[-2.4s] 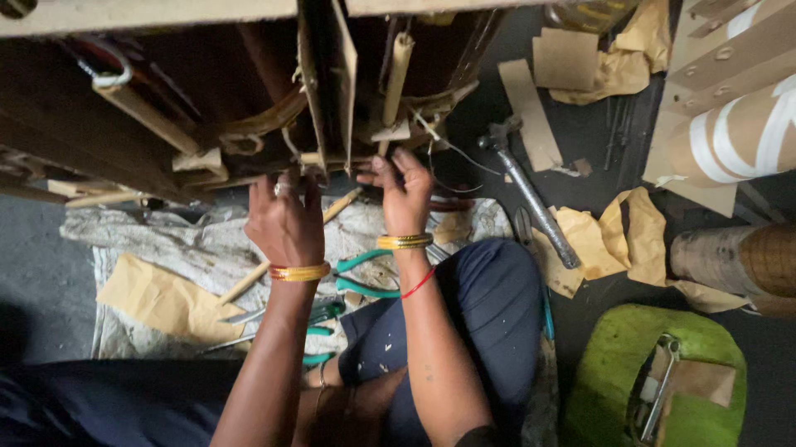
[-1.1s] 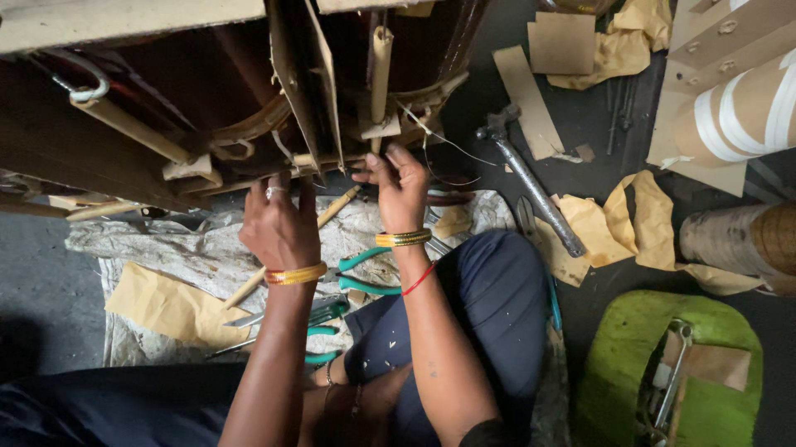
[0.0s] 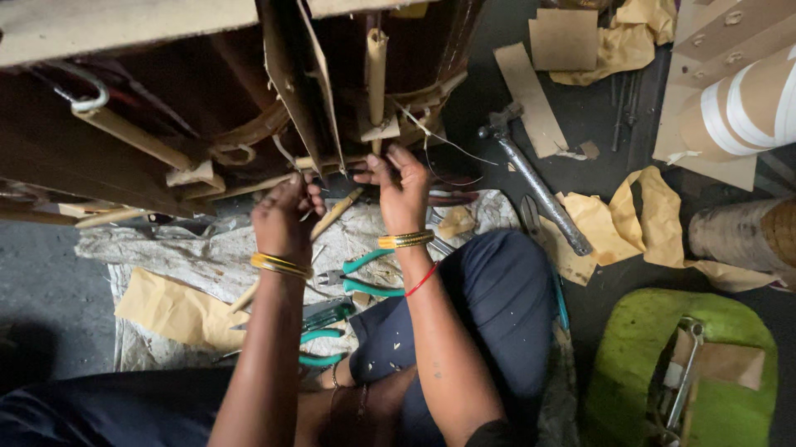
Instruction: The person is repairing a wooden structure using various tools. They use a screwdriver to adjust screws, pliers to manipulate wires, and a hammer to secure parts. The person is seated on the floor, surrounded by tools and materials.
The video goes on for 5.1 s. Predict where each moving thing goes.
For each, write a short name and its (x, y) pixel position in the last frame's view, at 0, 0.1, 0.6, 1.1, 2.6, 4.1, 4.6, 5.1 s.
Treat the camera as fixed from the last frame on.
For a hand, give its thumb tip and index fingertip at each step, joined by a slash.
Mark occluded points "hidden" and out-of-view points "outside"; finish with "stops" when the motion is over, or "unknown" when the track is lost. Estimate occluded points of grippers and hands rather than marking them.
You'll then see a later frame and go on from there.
teal-handled long-nose pliers: (313, 346) (313, 346) (313, 346) (313, 346) (342, 221) (315, 194) (318, 182) (312, 189)
short thick silver lead wire: (284, 151) (285, 147) (286, 149) (268, 146) (270, 153) (272, 145) (262, 143) (276, 134)
left hand: (296, 173)/(307, 174) (300, 175)/(283, 177) (301, 173)/(306, 173) (284, 168)/(280, 175) (278, 183)/(284, 174) (283, 180)/(284, 156) (279, 179)/(281, 154) (287, 159)/(298, 143)
right hand: (369, 153)/(367, 149) (372, 152)/(368, 148) (371, 152)/(371, 149) (358, 173)/(355, 160) (316, 246)/(315, 231) (285, 213)/(292, 213) (284, 206)/(303, 205) (287, 215)/(289, 204)

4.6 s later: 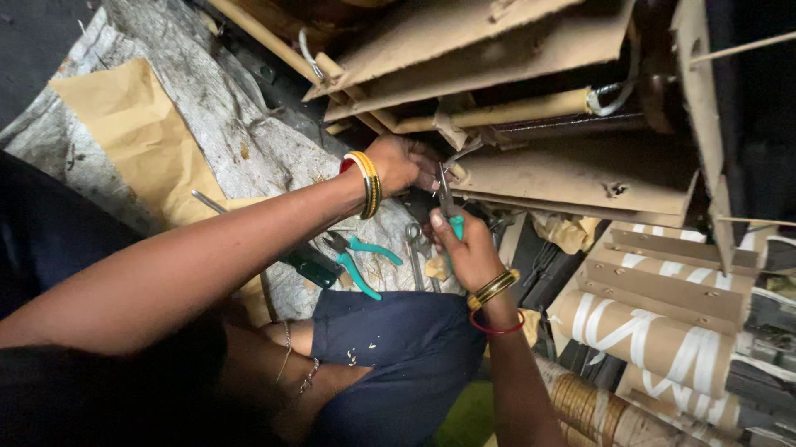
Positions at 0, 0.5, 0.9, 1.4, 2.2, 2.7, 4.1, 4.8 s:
teal-handled long-nose pliers: (450, 214) (444, 214) (438, 207) (440, 205) (442, 212) (445, 206) (435, 244) (437, 240)
left hand: (434, 185)/(442, 162) (430, 162)/(450, 163) (424, 157)/(443, 162) (425, 159)/(449, 161) (434, 156)/(443, 167) (431, 151)/(443, 156) (443, 162)/(452, 177) (427, 224)/(445, 171)
right hand: (434, 217)/(431, 220) (430, 225)/(423, 209) (425, 213)/(419, 201) (426, 213)/(418, 208) (430, 223)/(425, 206) (431, 215)/(427, 206) (422, 257)/(413, 250) (422, 254)/(413, 252)

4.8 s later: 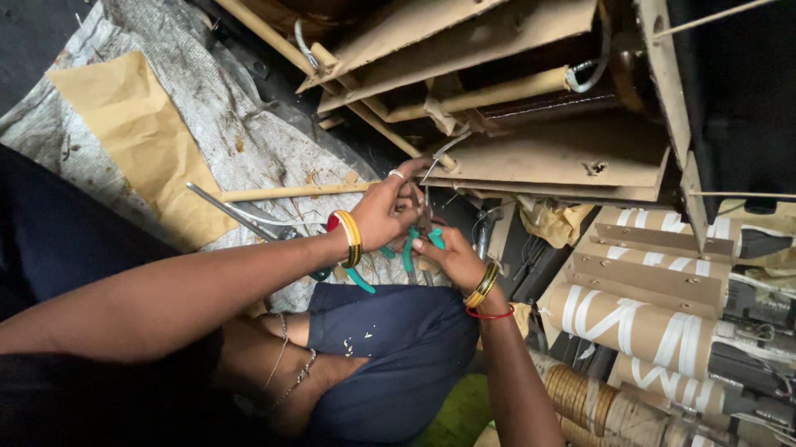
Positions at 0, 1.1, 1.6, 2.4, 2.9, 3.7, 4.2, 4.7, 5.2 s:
teal-handled long-nose pliers: (425, 231) (428, 198) (433, 194) (440, 219) (450, 216) (440, 212) (439, 206) (455, 208) (428, 224)
left hand: (416, 214)/(434, 161) (417, 147)/(433, 156) (419, 145)/(437, 159) (437, 164)/(438, 162) (434, 168)/(438, 164) (432, 170)/(436, 167) (431, 165)/(433, 165) (428, 166)/(431, 162) (421, 162)/(428, 161)
right hand: (411, 244)/(402, 242) (420, 204)/(418, 195) (423, 202)/(423, 204) (430, 227)/(426, 215) (441, 224)/(435, 217) (440, 231)/(462, 200) (440, 220)/(458, 195) (442, 218)/(448, 201) (414, 235)/(408, 216)

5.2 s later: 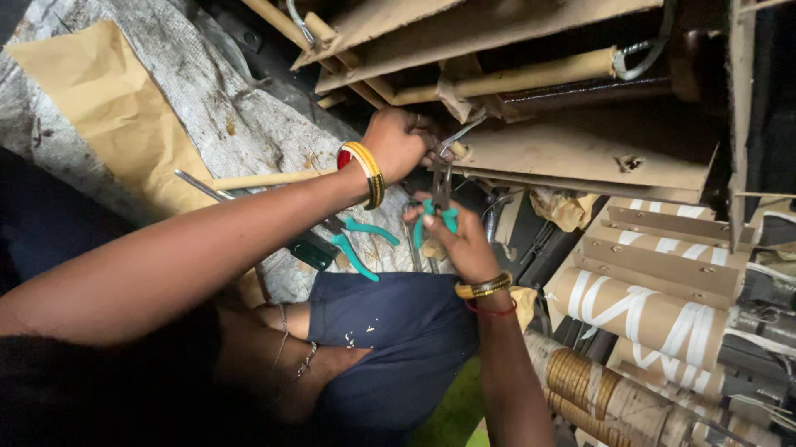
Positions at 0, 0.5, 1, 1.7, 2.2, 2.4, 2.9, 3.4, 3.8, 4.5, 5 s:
teal-handled long-nose pliers: (438, 206) (447, 195) (406, 254) (422, 250) stops
teal-handled side cutters: (348, 235) (348, 235) (348, 235) (348, 235) (348, 235) (348, 235) (348, 235) (348, 235) (348, 235) (351, 238) (360, 222)
white insulating sleeve: hidden hidden hidden (318, 210) (318, 210) (318, 210) (318, 210) (318, 210) (318, 210) (330, 217) (337, 215)
short thick silver lead wire: (459, 133) (459, 131) (493, 150) (477, 134) stops
long thin lead wire: hidden hidden hidden (547, 237) (547, 237) (547, 237) (570, 252) (669, 235) (571, 262) (581, 263) (581, 263)
left hand: (430, 138)/(437, 136) (427, 135)/(436, 135) (451, 187)/(475, 173) (433, 177)/(431, 170) (464, 183)/(460, 176) (463, 218)/(470, 206) (578, 323)/(588, 305) (494, 325)/(501, 322) (300, 264)/(316, 240) (327, 194)/(318, 194) (342, 207)/(361, 194)
right hand: (424, 218)/(417, 198) (431, 199)/(423, 208) (430, 250)/(444, 228) (503, 202)/(501, 194) (519, 227)/(515, 216) (592, 291)/(605, 286) (581, 329)/(565, 322) (769, 301)/(740, 306) (589, 355)/(570, 358) (378, 259)/(378, 248) (367, 245)/(380, 229)

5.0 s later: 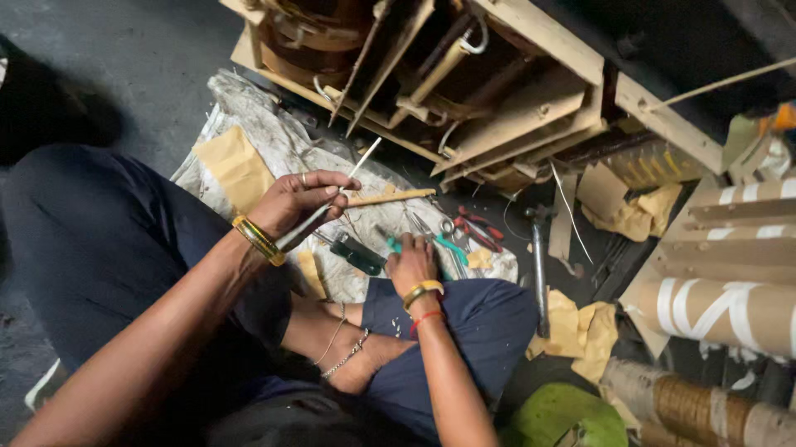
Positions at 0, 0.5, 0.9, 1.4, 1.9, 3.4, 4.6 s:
teal-handled side cutters: (396, 245) (373, 248) (370, 246) (367, 249) hidden (411, 242) (411, 242)
white insulating sleeve: (333, 199) (339, 217) (340, 228) (341, 246) (413, 254) (561, 329) (514, 320)
long thin lead wire: (570, 211) (570, 211) (570, 211) (570, 211) (570, 211) (543, 217) (537, 197)
left hand: (333, 189)/(347, 181) (334, 213)/(359, 194) (338, 229)/(365, 209) (345, 244)/(378, 224) (372, 274)/(407, 260) (546, 195)/(550, 202) (537, 188)/(542, 199)
right hand: (395, 254)/(403, 238) (364, 262)/(361, 257) (357, 253)/(357, 242) (364, 259)/(365, 247) (427, 257)/(419, 243) (570, 301)/(568, 286) (526, 283)/(512, 277)

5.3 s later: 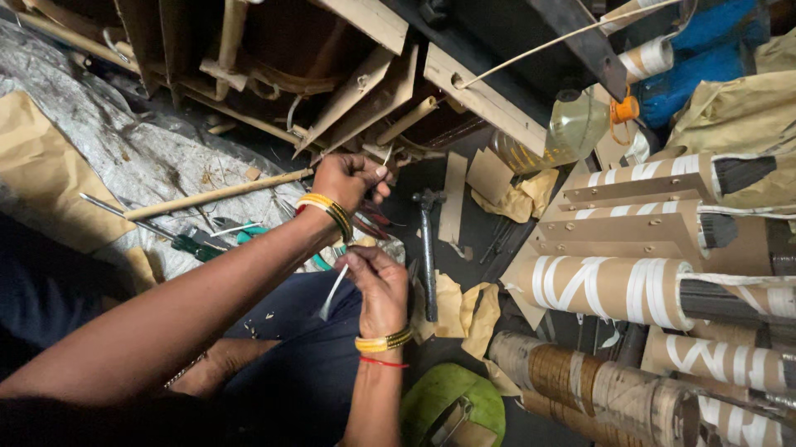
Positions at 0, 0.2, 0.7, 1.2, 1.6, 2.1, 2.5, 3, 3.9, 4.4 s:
white insulating sleeve: (335, 289) (357, 272) (380, 226) (385, 222) (395, 204) (396, 198) (403, 188) hidden hidden hidden
long thin lead wire: (379, 176) (380, 195) (389, 176) (390, 175) (397, 172) (395, 166) (400, 167) hidden hidden hidden
left hand: (385, 171)/(389, 180) (389, 173)/(390, 179) (389, 171)/(391, 177) (392, 173)/(392, 182) (399, 174)/(394, 184) (397, 170)/(396, 178) (405, 166)/(402, 180) (422, 178)/(435, 163) (444, 122)/(449, 111) (444, 125)/(439, 102)
right hand: (352, 258)/(352, 253) (367, 237)/(379, 229) (389, 201)/(391, 198) (388, 213)/(378, 212) (394, 211)/(382, 211) (393, 232)/(387, 236) (409, 226)/(399, 236) (489, 216)/(451, 212) (441, 155)/(460, 127) (447, 144)/(457, 121)

